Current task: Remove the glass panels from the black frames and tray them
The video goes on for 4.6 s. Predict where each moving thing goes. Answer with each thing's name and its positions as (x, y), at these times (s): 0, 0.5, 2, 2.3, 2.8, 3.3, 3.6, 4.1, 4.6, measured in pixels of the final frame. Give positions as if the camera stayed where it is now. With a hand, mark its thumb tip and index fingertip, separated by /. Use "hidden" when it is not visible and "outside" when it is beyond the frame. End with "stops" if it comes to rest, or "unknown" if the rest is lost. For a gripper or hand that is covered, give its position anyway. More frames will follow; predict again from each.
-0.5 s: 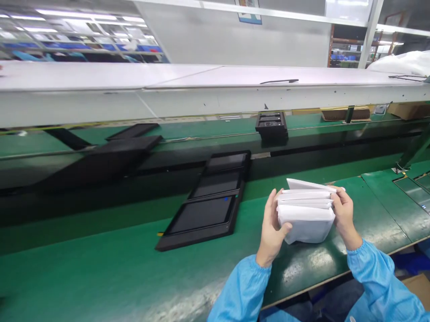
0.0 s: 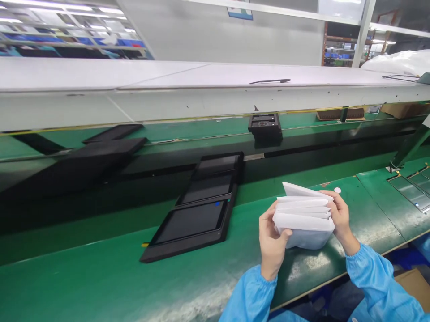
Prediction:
bundle of white foam sleeves: (304, 217) (304, 217) (312, 217) (312, 218) (318, 211) (316, 212) (315, 213) (312, 212) (310, 210)
left hand: (291, 231)/(276, 212) (288, 229)/(273, 214) (285, 210)/(281, 217) (286, 213)/(281, 220) (287, 207)/(283, 214) (287, 201)/(282, 202) (288, 198)/(284, 198) (284, 199)/(276, 197) (279, 195)/(271, 195)
right hand: (327, 201)/(321, 196) (327, 197)/(324, 204) (343, 214)/(330, 214) (339, 212)/(331, 217) (342, 200)/(336, 207) (344, 202)/(338, 207) (348, 204)/(335, 209) (326, 209)/(321, 202) (338, 197)/(327, 193)

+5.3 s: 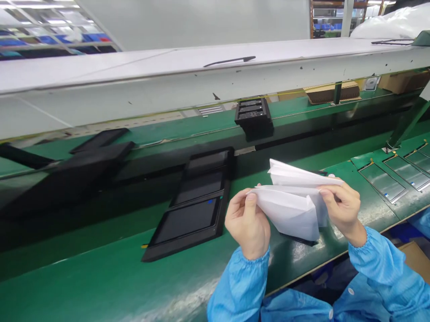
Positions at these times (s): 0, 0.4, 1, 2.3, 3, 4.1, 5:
bundle of white foam sleeves: (296, 200) (298, 204) (304, 192) (291, 178) (265, 165) (246, 192) (207, 197)
stack of black frames: (299, 239) (297, 236) (297, 236) (297, 236) (297, 236) (269, 229) (226, 246)
single black frame: hidden (312, 169) (312, 169) (312, 169) (328, 160) (349, 198) (324, 203)
left hand: (253, 192)/(248, 193) (265, 182)/(264, 187) (275, 164)/(275, 168) (290, 194)/(284, 183) (275, 179)/(267, 175) (252, 205)/(248, 199) (221, 224)/(216, 214)
right hand: (321, 190)/(311, 194) (319, 188)/(311, 194) (327, 166)/(320, 174) (302, 158)/(300, 161) (318, 165)/(317, 159) (335, 198)/(330, 193) (218, 173)/(224, 169)

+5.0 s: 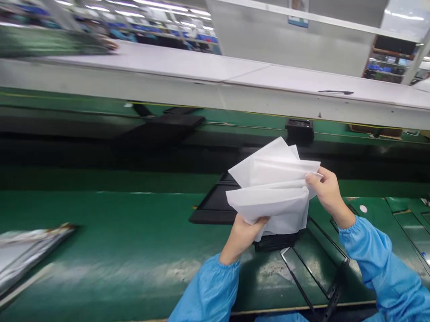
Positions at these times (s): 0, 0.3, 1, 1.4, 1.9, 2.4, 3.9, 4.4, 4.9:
bundle of white foam sleeves: (274, 188) (234, 206) (261, 125) (325, 137) (305, 214) (280, 219) hidden (381, 200) (363, 230)
stack of black frames: (277, 238) (252, 248) (259, 225) (257, 224) (256, 232) (262, 233) (323, 255) (315, 255) (320, 259)
left hand: (270, 215)/(264, 204) (247, 225)/(241, 215) (256, 224)/(242, 207) (250, 216)/(245, 213) (253, 221)/(246, 216) (259, 225)/(248, 213) (295, 228)/(297, 230) (288, 244)/(269, 231) (284, 209)/(270, 192)
right hand: (305, 173)/(298, 170) (261, 199)/(265, 187) (301, 130)/(302, 119) (365, 136)/(375, 123) (274, 199)/(278, 200) (272, 193)/(275, 194) unknown

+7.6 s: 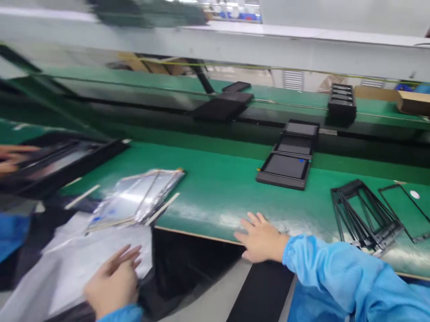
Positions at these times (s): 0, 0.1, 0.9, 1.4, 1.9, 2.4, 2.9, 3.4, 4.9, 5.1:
stack of black frames: (365, 217) (365, 217) (359, 216) (369, 199) (355, 196) (358, 195) (370, 196) stops
single black frame: (405, 212) (405, 212) (405, 212) (405, 212) (405, 212) (420, 219) (416, 215) outside outside (421, 233)
right hand: (239, 258)/(233, 239) (241, 278)/(238, 262) (358, 209)/(360, 204) (373, 206)/(372, 198) (365, 219)/(367, 201) (416, 232)/(404, 224) (419, 237)/(405, 222) outside outside outside

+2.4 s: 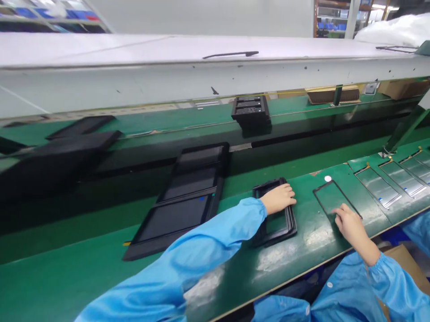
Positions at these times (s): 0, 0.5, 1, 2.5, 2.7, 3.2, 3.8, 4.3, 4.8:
single black frame: (337, 204) (334, 202) (341, 220) (319, 243) (313, 237) (311, 226) (304, 235) (308, 240) (309, 244)
glass panel with black border: (377, 187) (377, 187) (377, 187) (375, 182) (372, 192) (377, 229) (325, 246) (316, 245) (315, 246)
left hand: (291, 202)/(291, 205) (287, 207)/(302, 199) (300, 206)/(304, 197) (308, 231)/(308, 233) (299, 227)/(298, 214) (295, 214)/(293, 205) (289, 230)/(289, 213) (288, 231)/(289, 213) (285, 230)/(286, 211)
right hand: (339, 216)/(331, 212) (342, 219)/(332, 209) (357, 224)/(357, 236) (359, 185)/(361, 178) (363, 202)/(369, 191) (384, 234)/(382, 222) (333, 240)/(338, 215) (330, 240)/(335, 215) (327, 242)/(331, 215)

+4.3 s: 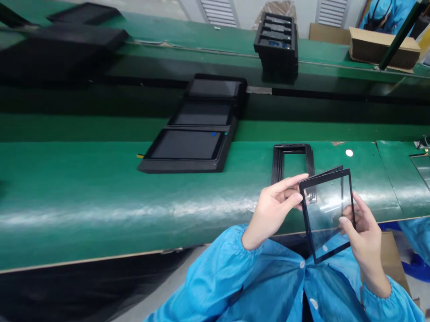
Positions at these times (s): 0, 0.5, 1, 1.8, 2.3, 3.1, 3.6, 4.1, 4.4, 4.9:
single black frame: (325, 210) (326, 214) (325, 217) (330, 232) (313, 214) (311, 216) (320, 221) (314, 232) (317, 232) (325, 225)
glass panel with black border: (328, 216) (326, 217) (325, 219) (335, 232) (317, 212) (317, 214) (326, 221) (321, 232) (326, 231) (332, 225)
left hand: (306, 195)/(307, 177) (303, 193)/(304, 173) (307, 198)/(308, 181) (316, 217)/(326, 188) (291, 193)/(282, 183) (286, 194)/(280, 186) (319, 208)/(326, 205) (307, 199)/(309, 197) (305, 200)/(308, 199) (305, 199)/(303, 191)
right hand: (342, 216)/(352, 194) (339, 217)/(349, 192) (347, 210)/(354, 190) (326, 202)/(324, 192) (361, 193)/(348, 208) (360, 197)/(350, 197) (337, 209)/(330, 201) (351, 192)/(331, 200) (354, 194)/(338, 216) (375, 195)/(357, 193)

